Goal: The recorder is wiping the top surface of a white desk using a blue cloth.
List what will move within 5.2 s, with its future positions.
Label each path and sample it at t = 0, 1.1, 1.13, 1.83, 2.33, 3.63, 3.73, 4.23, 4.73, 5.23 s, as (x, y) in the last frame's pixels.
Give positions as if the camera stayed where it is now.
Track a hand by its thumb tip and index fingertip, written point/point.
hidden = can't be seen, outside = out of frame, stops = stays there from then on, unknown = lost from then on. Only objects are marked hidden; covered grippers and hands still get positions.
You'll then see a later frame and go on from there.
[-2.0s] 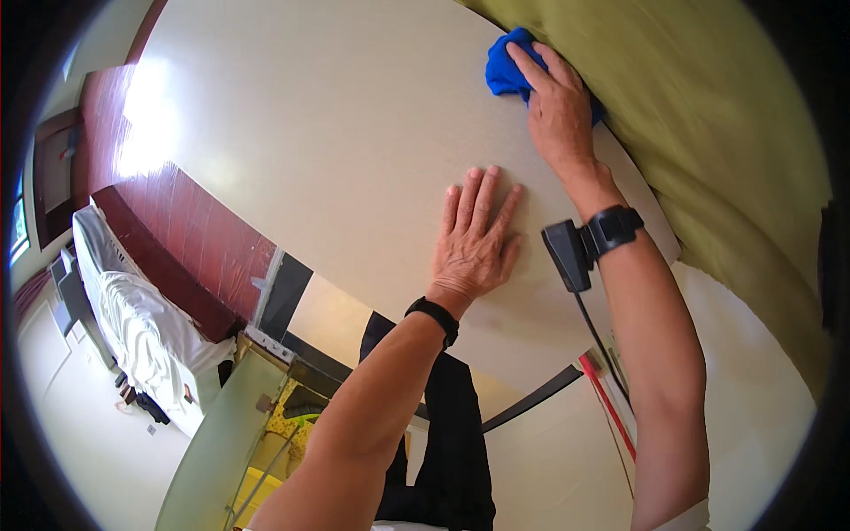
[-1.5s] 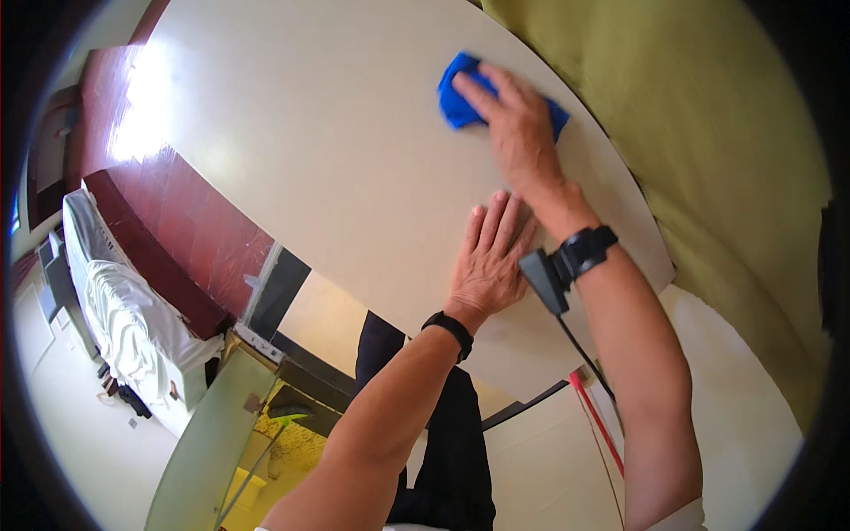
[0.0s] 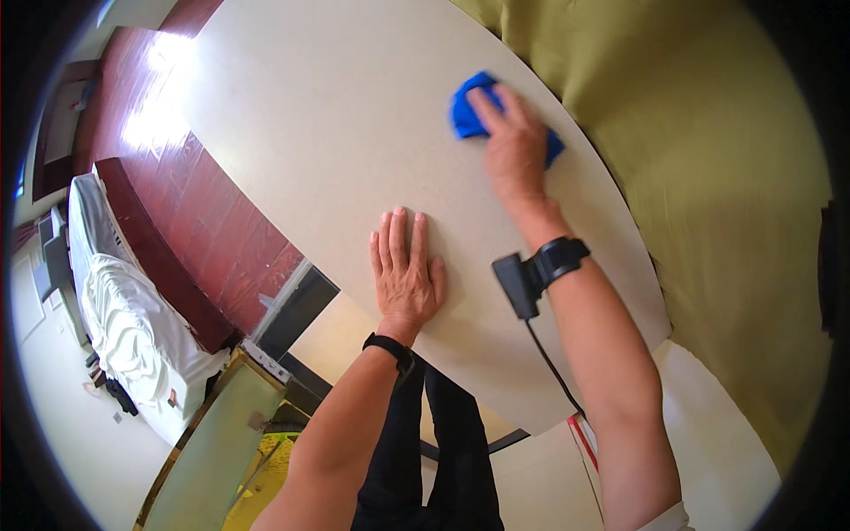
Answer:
blue cloth: (494, 115) (558, 165) (558, 169) (504, 237) (579, 232) (563, 293) (593, 289) (575, 293) (590, 320) (608, 339)
right hand: (483, 125)/(466, 102) (535, 182)/(526, 156) (554, 175)/(548, 148) (496, 250)/(481, 232) (575, 242)/(571, 217) (558, 313)/(583, 284) (583, 310)/(610, 288) (578, 314)/(592, 290) (582, 342)/(598, 319) (596, 359)/(613, 341)

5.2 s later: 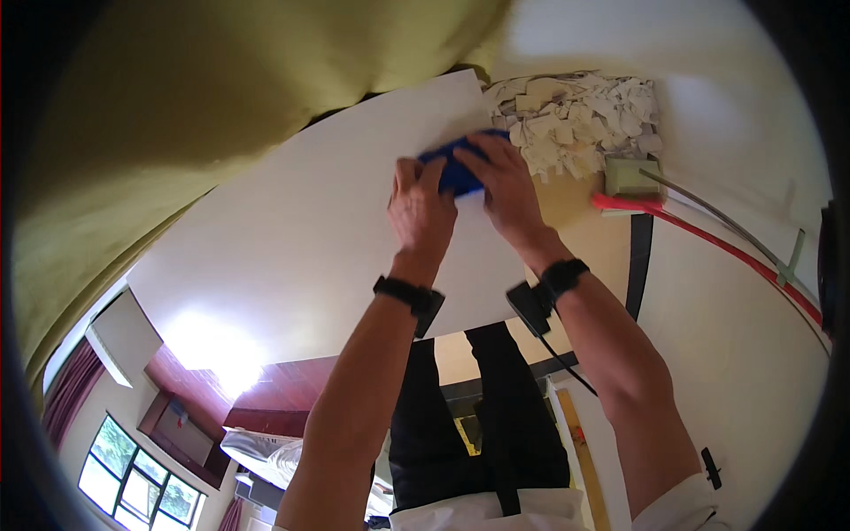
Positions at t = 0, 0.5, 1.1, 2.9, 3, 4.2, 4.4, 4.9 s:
blue cloth: (457, 165) (475, 175) (447, 220) (330, 230) (332, 242) (271, 290) (246, 279) (260, 310)
left hand: (443, 201)/(444, 173) (458, 199)/(463, 169) (422, 242)/(430, 213) (316, 257)/(314, 230) (317, 265)/(315, 238) (262, 298)/(257, 279) (241, 292)/(235, 275) (255, 323)/(250, 306)
right hand: (482, 188)/(455, 163) (505, 185)/(492, 151) (468, 239)/(455, 211) (352, 241)/(340, 229) (354, 249)/(342, 238) (286, 286)/(274, 277) (263, 282)/(251, 272) (270, 307)/(261, 302)

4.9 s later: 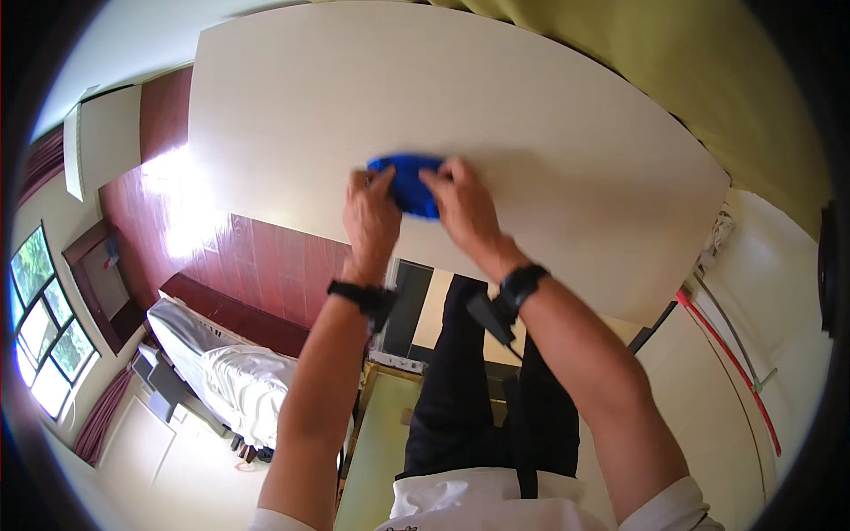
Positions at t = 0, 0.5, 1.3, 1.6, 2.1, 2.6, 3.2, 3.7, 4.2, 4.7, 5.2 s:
blue cloth: (410, 183) (456, 201) (535, 180) (539, 245) (583, 236) (623, 233) (651, 250) (641, 283) (630, 297) (610, 311) (599, 304)
left hand: (382, 194)/(392, 170) (426, 211)/(436, 187) (506, 187)/(516, 168) (522, 237)/(535, 221) (562, 237)/(573, 219) (607, 241)/(614, 224) (637, 258)/(646, 242) (627, 286)/(638, 273) (614, 303)/(625, 290) (597, 310)/(609, 298) (583, 300)/(595, 290)
right hand: (440, 190)/(424, 176) (482, 215)/(467, 197) (555, 202)/(549, 181) (555, 254)/(554, 240) (597, 249)/(594, 230) (635, 251)/(636, 229) (654, 269)/(660, 251) (646, 298)/(651, 283) (640, 309)/(644, 297) (621, 321)/(627, 306) (611, 315)/(614, 302)

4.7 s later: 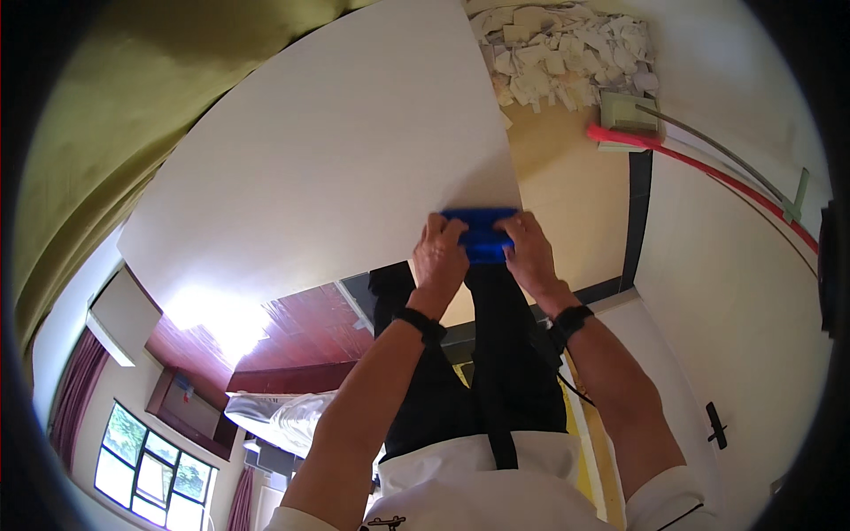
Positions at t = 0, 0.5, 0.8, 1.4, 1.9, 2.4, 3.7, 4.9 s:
blue cloth: (481, 234) (457, 236) (432, 185) (422, 241) (411, 246) (386, 252) (316, 267) (230, 210)
left hand: (462, 243)/(465, 223) (435, 244)/(439, 226) (414, 210)/(412, 190) (400, 252)/(400, 234) (392, 256)/(390, 239) (363, 260)/(362, 243) (302, 277)/(299, 263) (222, 224)/(218, 209)
right hand: (513, 234)/(501, 216) (489, 237)/(476, 223) (466, 193)/(452, 177) (450, 239)/(435, 225) (438, 240)/(424, 226) (406, 250)/(394, 238) (339, 265)/(324, 256) (247, 199)/(229, 195)

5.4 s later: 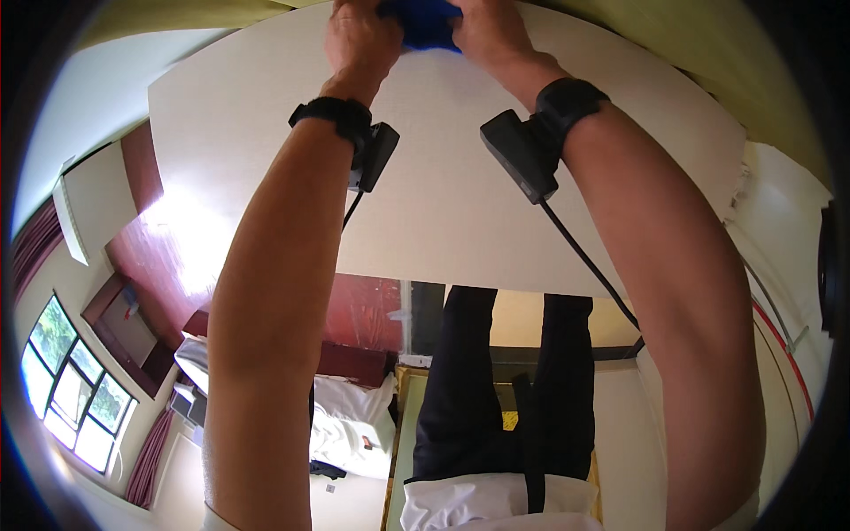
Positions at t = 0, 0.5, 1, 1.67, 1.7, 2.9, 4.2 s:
blue cloth: (424, 20) (399, 243) (429, 143) (446, 76) (451, 90) (487, 30) (520, 47)
left hand: (389, 19)/outside (370, 253)/(377, 232) (390, 149)/(402, 127) (415, 77)/(419, 56) (417, 95)/(423, 74) (448, 14)/outside (493, 42)/(493, 20)
right hand: (457, 14)/outside (429, 247)/(414, 236) (467, 153)/(448, 133) (483, 80)/(466, 57) (487, 94)/(470, 73) (518, 13)/outside (551, 52)/(539, 34)

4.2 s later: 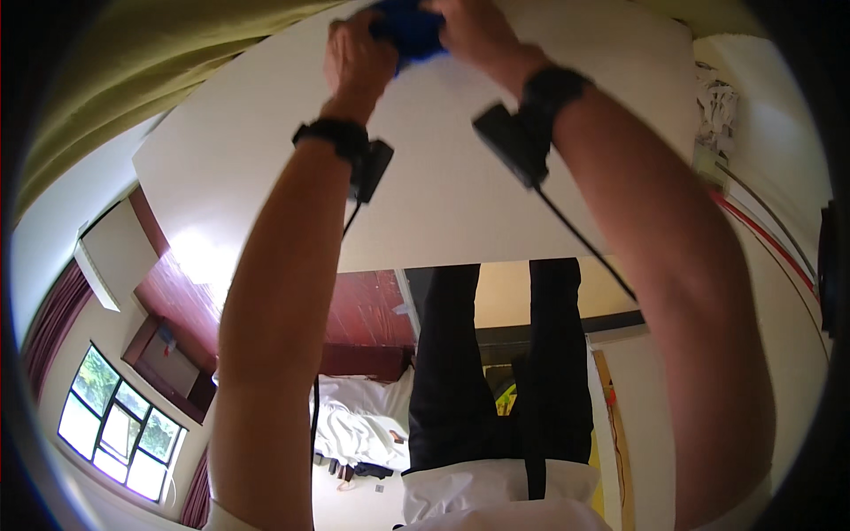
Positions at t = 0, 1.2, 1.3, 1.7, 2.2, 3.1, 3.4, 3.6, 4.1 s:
blue cloth: (409, 29) (454, 176) (450, 105) (443, 9) (487, 211) (481, 0) (518, 66) (540, 175) (568, 130)
left hand: (381, 36)/(378, 15) (423, 192)/(432, 167) (414, 116)/(428, 95) (414, 17)/outside (460, 225)/(469, 204) (459, 4)/outside (483, 78)/(485, 52) (508, 187)/(521, 166) (534, 142)/(546, 118)
right hand: (439, 22)/(422, 10) (488, 187)/(474, 170) (484, 115)/(470, 94) (469, 17)/outside (515, 222)/(504, 205) outside (548, 71)/(534, 54) (566, 186)/(557, 168) (596, 143)/(588, 121)

